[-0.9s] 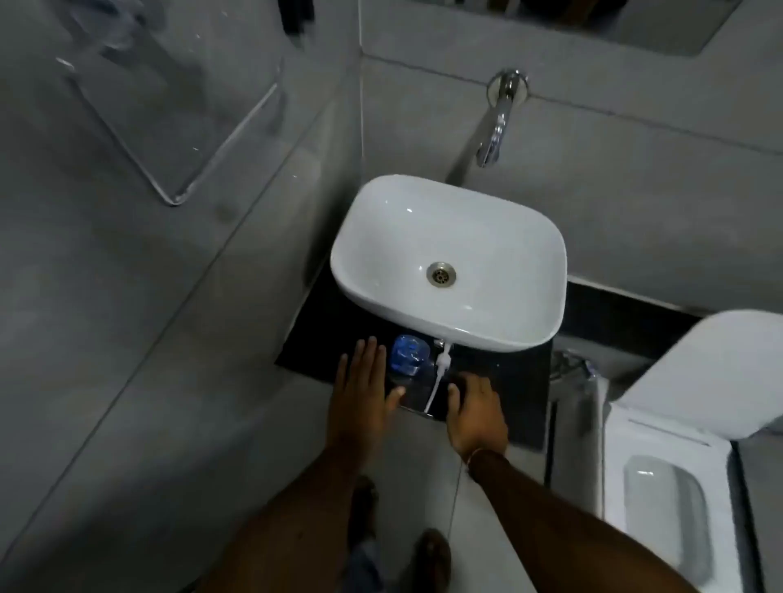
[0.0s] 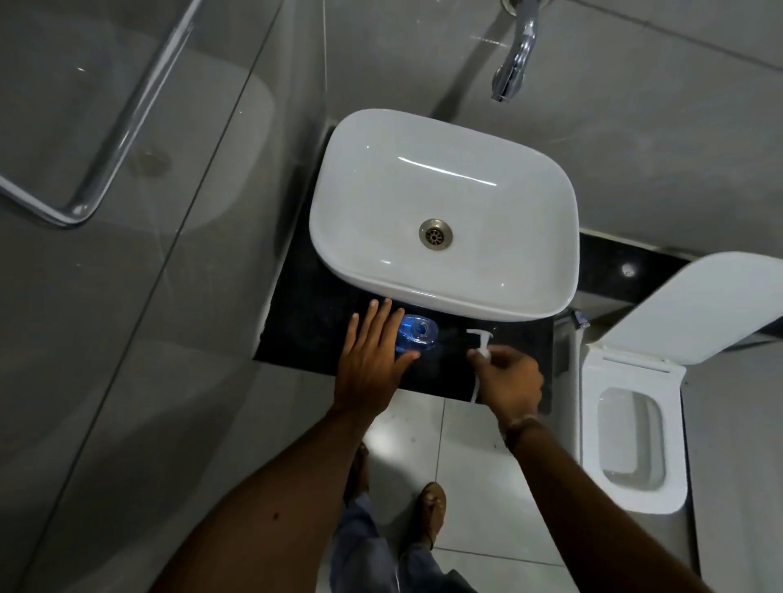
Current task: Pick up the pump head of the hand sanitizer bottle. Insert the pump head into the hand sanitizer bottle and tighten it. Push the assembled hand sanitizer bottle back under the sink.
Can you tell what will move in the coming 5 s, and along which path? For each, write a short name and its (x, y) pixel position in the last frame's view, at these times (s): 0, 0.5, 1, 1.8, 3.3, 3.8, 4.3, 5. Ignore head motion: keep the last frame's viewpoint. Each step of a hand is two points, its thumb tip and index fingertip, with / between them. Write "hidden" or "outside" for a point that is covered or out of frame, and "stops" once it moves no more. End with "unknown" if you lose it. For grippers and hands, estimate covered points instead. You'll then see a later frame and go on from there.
white pump head with tube: (483, 347) (488, 303) (426, 321) (425, 325) (427, 326) (425, 330) (423, 330) (384, 313)
blue hand sanitizer bottle: (416, 334) (416, 334) (410, 333) (414, 335) (413, 334) (410, 335) (414, 334) (381, 323)
left hand: (414, 346)/(395, 311) (412, 346)/(394, 311) (410, 343)/(394, 312) (406, 341)/(394, 313) (409, 345)/(393, 312) (406, 345)/(393, 312) (410, 344)/(395, 311) (370, 335)/(357, 303)
right hand: (471, 352)/(477, 350) (472, 316)/(484, 301) (418, 332)/(422, 312) (408, 352)/(434, 331) (426, 331)/(433, 299) (417, 327)/(431, 338) (449, 341)/(457, 323) (385, 341)/(395, 306)

